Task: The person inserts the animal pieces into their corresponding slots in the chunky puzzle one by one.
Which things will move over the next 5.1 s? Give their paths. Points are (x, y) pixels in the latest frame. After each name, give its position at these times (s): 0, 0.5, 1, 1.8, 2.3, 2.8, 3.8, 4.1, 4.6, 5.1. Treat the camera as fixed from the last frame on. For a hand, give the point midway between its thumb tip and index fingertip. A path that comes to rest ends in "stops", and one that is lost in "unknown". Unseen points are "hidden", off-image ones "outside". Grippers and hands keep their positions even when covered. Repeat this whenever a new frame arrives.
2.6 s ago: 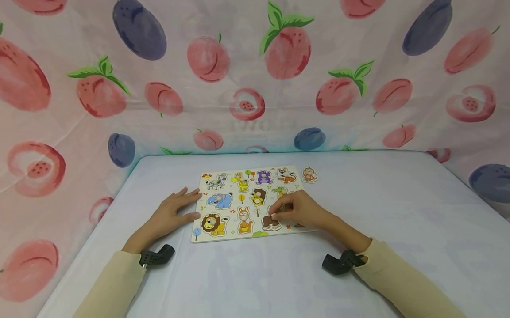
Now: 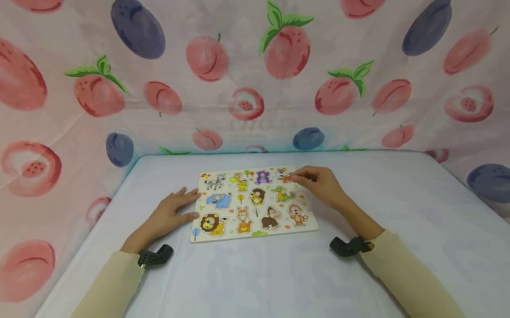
orange monkey puzzle piece: (308, 175) (308, 175) (309, 175) (308, 175) (308, 175) (307, 176) (303, 178) (304, 182) (301, 195) (299, 202)
right hand: (293, 177) (307, 169) (306, 169) (306, 173) (307, 173) (306, 172) (302, 177) (302, 182) (300, 195) (299, 201)

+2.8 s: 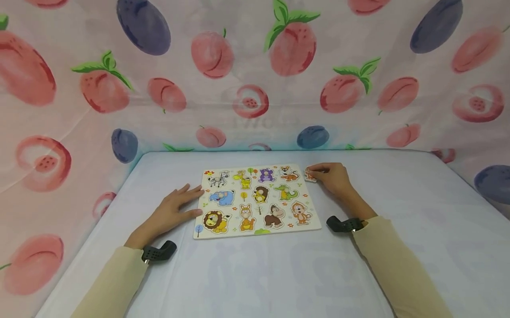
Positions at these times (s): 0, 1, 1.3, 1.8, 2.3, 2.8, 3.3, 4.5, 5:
orange monkey puzzle piece: (311, 175) (307, 177) (308, 181) (305, 194) (302, 201) (301, 207) (301, 209) stops
right hand: (310, 171) (305, 176) (305, 181) (304, 194) (302, 200) (300, 205) (301, 210) stops

